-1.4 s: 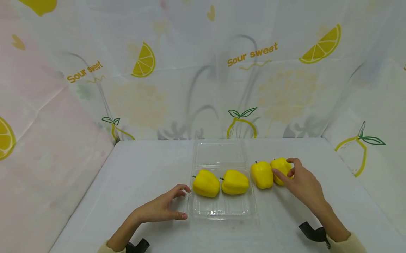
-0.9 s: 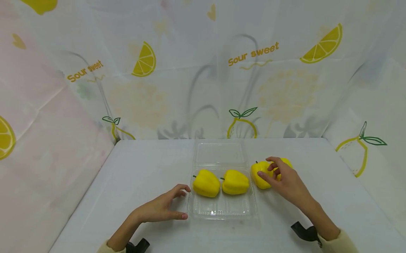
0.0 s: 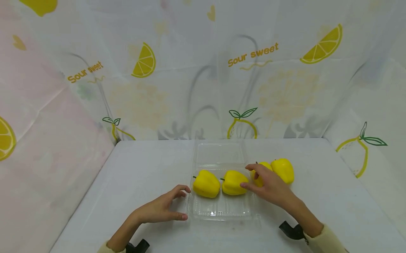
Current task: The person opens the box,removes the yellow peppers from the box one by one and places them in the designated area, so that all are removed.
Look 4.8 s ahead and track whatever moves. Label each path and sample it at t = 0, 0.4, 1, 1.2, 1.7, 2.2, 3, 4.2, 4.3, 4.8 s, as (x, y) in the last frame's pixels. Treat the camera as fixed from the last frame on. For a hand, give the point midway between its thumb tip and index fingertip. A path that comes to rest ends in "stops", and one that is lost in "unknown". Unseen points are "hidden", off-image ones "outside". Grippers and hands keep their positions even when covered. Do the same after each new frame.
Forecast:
yellow bell pepper: (235, 183) (235, 183) (235, 183) (235, 183) (235, 184) (236, 185) (240, 182) (264, 183) (265, 185) (271, 193)
right hand: (240, 178) (233, 180) (230, 180) (229, 181) (229, 184) (229, 185) (234, 182) (260, 182) (262, 183) (268, 189)

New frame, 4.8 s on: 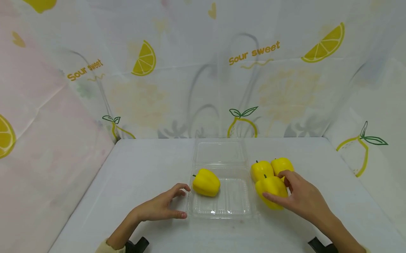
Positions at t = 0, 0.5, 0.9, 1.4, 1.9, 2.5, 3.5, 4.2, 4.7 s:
yellow bell pepper: (271, 192) (274, 197) (273, 200) stops
right hand: (269, 189) (272, 193) (268, 196) (267, 198) (267, 199) (274, 208) (279, 215) (274, 197) (262, 189)

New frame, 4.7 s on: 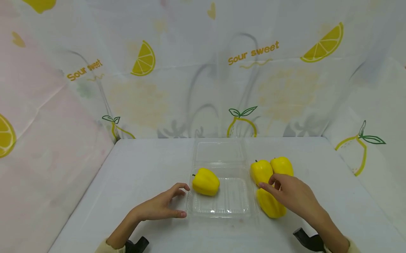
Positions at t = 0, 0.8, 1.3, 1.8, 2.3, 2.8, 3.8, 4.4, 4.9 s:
right hand: (262, 188) (243, 179) (232, 180) (221, 182) (215, 181) (206, 182) (201, 181) stops

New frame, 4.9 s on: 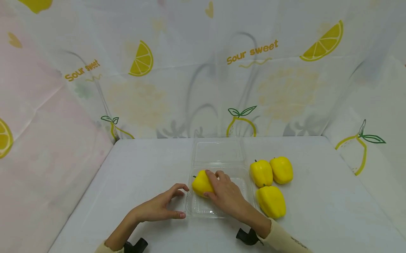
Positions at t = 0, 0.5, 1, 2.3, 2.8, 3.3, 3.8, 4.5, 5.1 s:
yellow bell pepper: (206, 183) (210, 185) (215, 185) (239, 179) (249, 177) (259, 176) (273, 175) (286, 180) (295, 186)
right hand: (201, 184) (206, 184) (210, 185) (233, 179) (244, 178) (255, 174) (269, 173) (283, 176) (293, 183)

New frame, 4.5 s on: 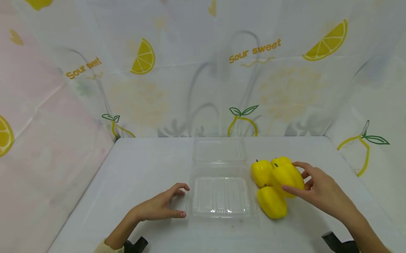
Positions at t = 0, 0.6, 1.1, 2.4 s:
yellow bell pepper: (288, 181) (297, 186) (298, 190) (296, 196)
right hand: (285, 176) (295, 183) (296, 188) (296, 193)

